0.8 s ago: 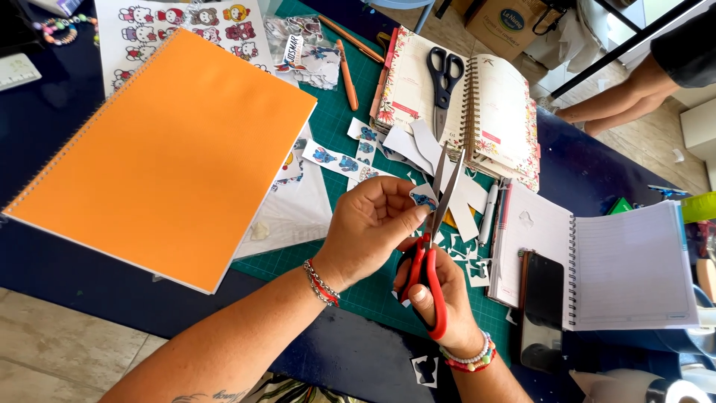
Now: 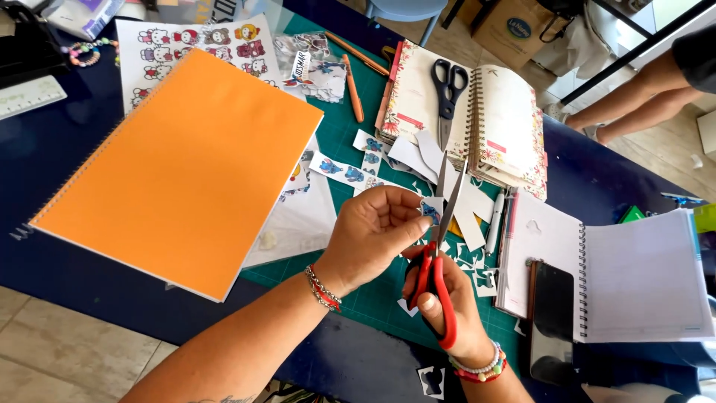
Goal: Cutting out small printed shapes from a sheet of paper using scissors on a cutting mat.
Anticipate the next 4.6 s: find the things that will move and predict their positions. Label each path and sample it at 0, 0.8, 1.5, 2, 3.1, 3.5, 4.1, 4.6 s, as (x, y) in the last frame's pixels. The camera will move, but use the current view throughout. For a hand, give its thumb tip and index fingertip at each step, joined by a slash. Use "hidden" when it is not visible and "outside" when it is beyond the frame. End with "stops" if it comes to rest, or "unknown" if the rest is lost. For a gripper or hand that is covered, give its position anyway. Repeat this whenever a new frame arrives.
small blue cartoon sticker cutout: (432, 209) (435, 213) (428, 210) (431, 220) (429, 215) (433, 224) (438, 226) (440, 225)

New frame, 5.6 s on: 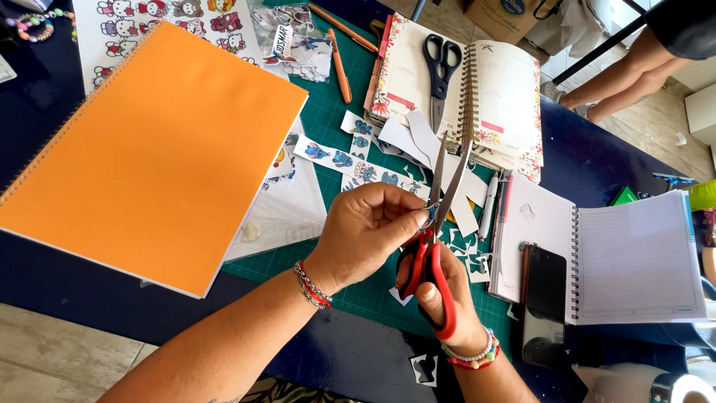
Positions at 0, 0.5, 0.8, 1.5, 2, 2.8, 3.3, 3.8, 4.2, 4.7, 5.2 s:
red-handled scissors: (432, 233) (432, 231) (430, 233) (435, 236) (443, 226) (488, 219) (589, 216) (592, 213) (572, 212) (470, 236) (444, 249)
small blue cartoon sticker cutout: (430, 215) (427, 209) (425, 209) (419, 195) (337, 123) hidden hidden hidden hidden hidden hidden
paper strip of blue cartoon stickers: hidden hidden hidden hidden (371, 213) (371, 213) (371, 213) (371, 213) (372, 211) (379, 200) (362, 180)
left hand: (424, 215)/(422, 209) (418, 208)/(417, 199) (416, 206)/(416, 199) (408, 187)/(408, 182) (331, 121)/(337, 114) (295, 164)/(292, 173) (363, 266)/(371, 246) (382, 247)/(384, 210) (362, 242)/(366, 214) (387, 222)/(380, 195) (360, 203)/(360, 190)
right hand: (424, 288)/(404, 262) (426, 287)/(399, 247) (424, 288)/(399, 246) (426, 289)/(403, 245) (426, 263)/(412, 235) (463, 245)/(453, 220) (567, 224)/(543, 207) (559, 214)/(549, 204) (538, 212)/(534, 204) (444, 261)/(470, 221) (450, 287)/(450, 262)

